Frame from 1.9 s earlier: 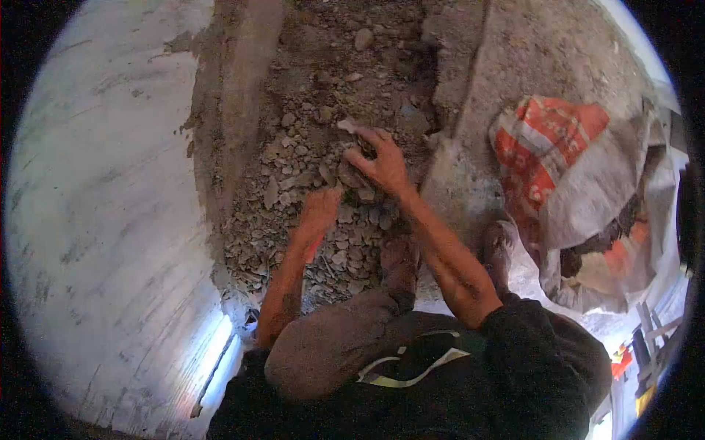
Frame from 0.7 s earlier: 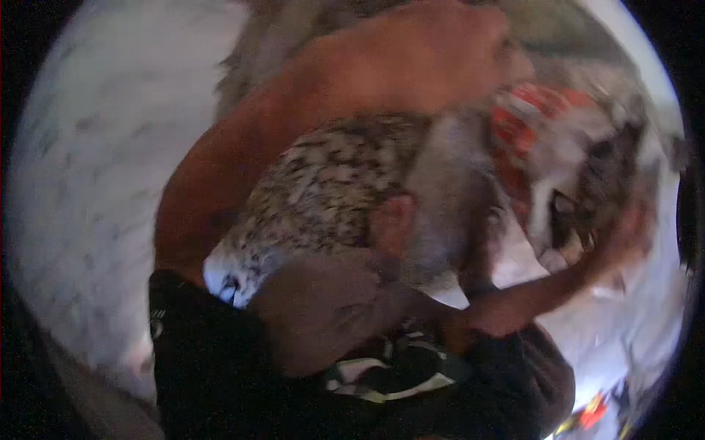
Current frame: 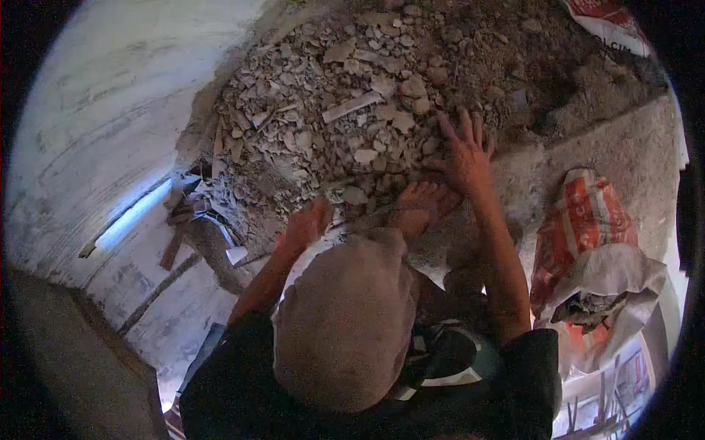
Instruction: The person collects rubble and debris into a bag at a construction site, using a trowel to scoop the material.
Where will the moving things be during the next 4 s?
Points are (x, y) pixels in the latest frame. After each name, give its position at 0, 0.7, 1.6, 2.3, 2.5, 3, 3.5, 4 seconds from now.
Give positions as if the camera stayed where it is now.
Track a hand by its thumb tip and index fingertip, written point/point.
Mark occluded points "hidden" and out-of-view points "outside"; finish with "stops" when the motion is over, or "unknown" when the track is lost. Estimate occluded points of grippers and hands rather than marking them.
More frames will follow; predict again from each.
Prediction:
trowel with orange handle: (328, 200) (336, 98) outside stops
handful of rubble: hidden hidden hidden (437, 78) (431, 81) (425, 86) (601, 205) hidden
left hand: (331, 217)/(322, 209) (335, 130)/(323, 129) (456, 60)/(445, 43) (449, 65)/(438, 59) (446, 66)/(436, 56) (438, 64)/(435, 70) (615, 165)/(612, 155) (593, 352)/(599, 353)
right hand: (431, 160)/(442, 115) (474, 91)/(503, 70) (454, 66)/(474, 63) (456, 67)/(473, 72) (454, 69)/(470, 71) (450, 77)/(470, 82) (614, 225)/(629, 227) (604, 337)/(617, 333)

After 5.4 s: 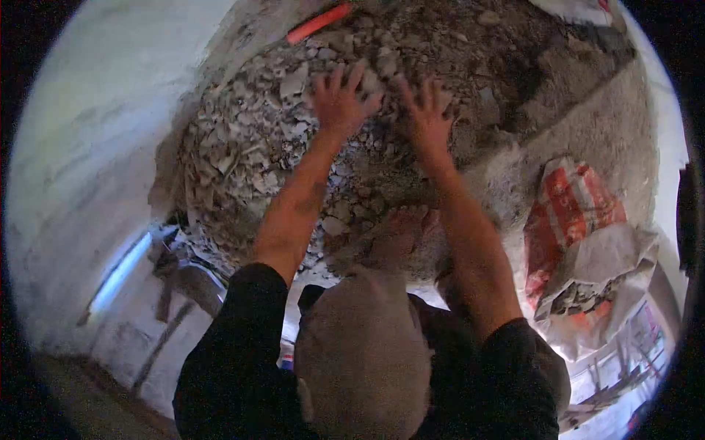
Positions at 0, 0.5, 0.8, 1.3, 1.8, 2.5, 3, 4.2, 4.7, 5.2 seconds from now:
white and orange woven rubble sack: (584, 264) (584, 264) (584, 264) (580, 249) (598, 269) (597, 232) stops
handful of rubble: hidden hidden hidden hidden hidden hidden hidden (411, 98) (393, 108) (614, 277)
left hand: (380, 93)/(361, 63) (367, 87)/(351, 69) (532, 275)/(521, 234) (618, 225)/(614, 217) (681, 247)/(677, 240) (491, 183)/(474, 134) (377, 61)/(361, 32) (424, 82)/(404, 68) (392, 82)/(398, 89) (657, 238)/(647, 215)
right hand: (415, 116)/(402, 79) (563, 116)/(558, 58) (647, 297)/(665, 292) (616, 318)/(618, 308) (604, 347)/(607, 336) (597, 367)/(624, 305) (442, 81)/(466, 65) (430, 93)/(443, 89) (416, 96)/(423, 87) (642, 289)/(659, 264)

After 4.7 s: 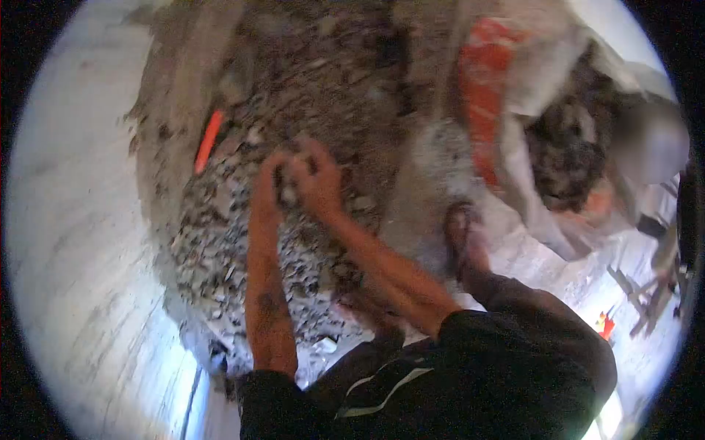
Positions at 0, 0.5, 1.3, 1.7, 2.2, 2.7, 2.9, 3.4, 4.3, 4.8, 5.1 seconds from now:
handful of rubble: (289, 181) (530, 234) hidden hidden hidden hidden hidden hidden hidden hidden hidden
left hand: (272, 163)/(285, 160) (561, 117)/(532, 90) (312, 224)/(278, 198) (297, 177)/(272, 154) (284, 96)/(270, 81) (288, 103)/(275, 94) (294, 105)/(277, 98) (292, 110)/(276, 102) (286, 120)/(291, 116) (261, 137)/(278, 135) (230, 119)/(260, 103)
right hand: (295, 160)/(301, 144) (607, 205)/(621, 130) (303, 220)/(308, 175) (293, 160)/(303, 132) (292, 96)/(302, 72) (290, 120)/(300, 101) (291, 123)/(301, 102) (292, 127)/(307, 106) (284, 138)/(310, 115) (287, 150)/(306, 128) (296, 150)/(344, 98)

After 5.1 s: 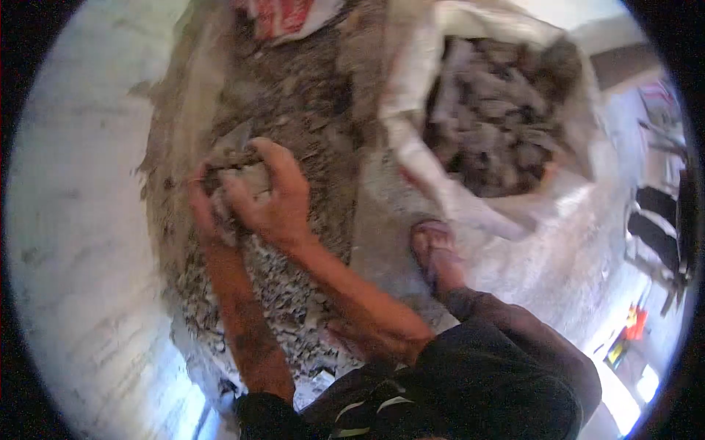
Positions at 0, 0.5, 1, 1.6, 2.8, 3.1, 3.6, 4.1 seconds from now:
handful of rubble: (237, 181) (536, 93) hidden hidden hidden hidden hidden hidden
handful of rubble: hidden hidden hidden hidden (272, 190) (277, 207) (277, 190) hidden
left hand: (202, 166)/(223, 154) (533, 75)/(522, 60) (294, 258)/(268, 234) (266, 169)/(246, 153) (263, 179)/(260, 169) (256, 198)/(265, 188) (234, 176)/(254, 156) (506, 80)/(498, 63)
right hand: (234, 179)/(258, 140) (568, 68)/(566, 55) (277, 253)/(277, 220) (268, 104)/(282, 77) (274, 170)/(283, 163) (281, 179)/(282, 176) (314, 144)/(297, 138) (569, 99)/(569, 81)

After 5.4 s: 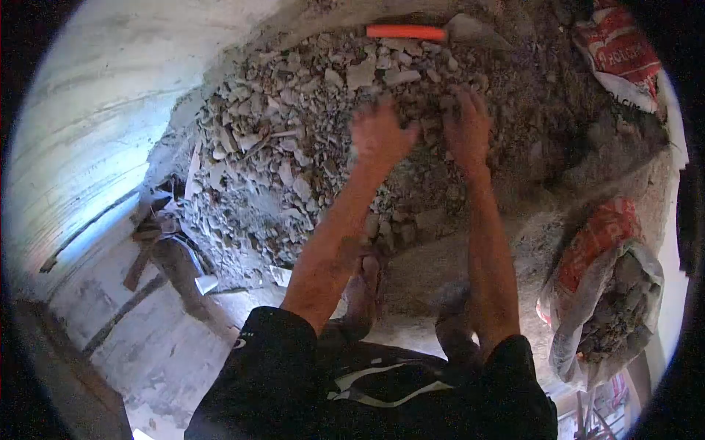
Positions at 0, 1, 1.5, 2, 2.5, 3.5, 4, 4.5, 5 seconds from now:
handful of rubble: hidden hidden hidden (449, 143) (411, 187) hidden hidden hidden hidden
left hand: (417, 127)/(383, 98) (426, 159)/(407, 125) (476, 100)/(471, 75) (456, 125)/(454, 115) (400, 149)/(417, 149) (627, 341)/(635, 332) (424, 174)/(425, 137) (502, 91)/(505, 71) (520, 87)/(528, 76)
right hand: (445, 109)/(455, 87) (434, 123)/(436, 102) (483, 102)/(490, 96) (468, 130)/(465, 127) (451, 180)/(444, 164) (629, 347)/(638, 334) (442, 169)/(467, 147) (524, 109)/(542, 108) (521, 102)/(534, 88)

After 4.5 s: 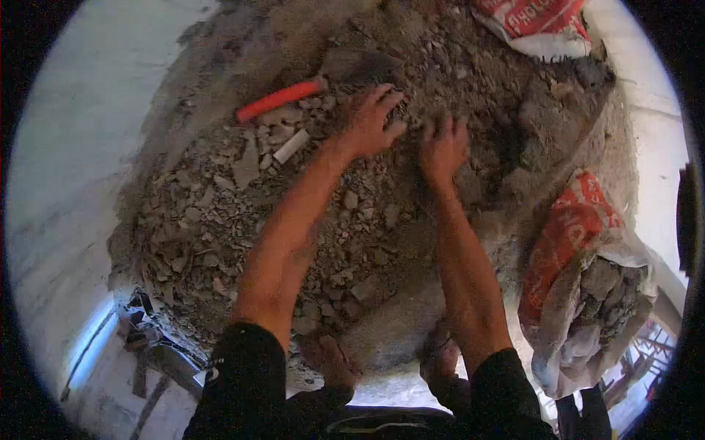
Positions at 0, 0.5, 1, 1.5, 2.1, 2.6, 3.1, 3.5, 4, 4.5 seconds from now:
handful of rubble: hidden hidden hidden (367, 195) (318, 257) (635, 388) hidden hidden hidden hidden
left hand: (401, 123)/(399, 96) (422, 106)/(428, 88) (399, 134)/(398, 120) (371, 181)/(372, 169) (304, 228)/(327, 226) unknown
right hand: (436, 128)/(458, 117) (430, 121)/(440, 99) (404, 149)/(409, 132) (378, 180)/(379, 175) (358, 250)/(352, 230) unknown

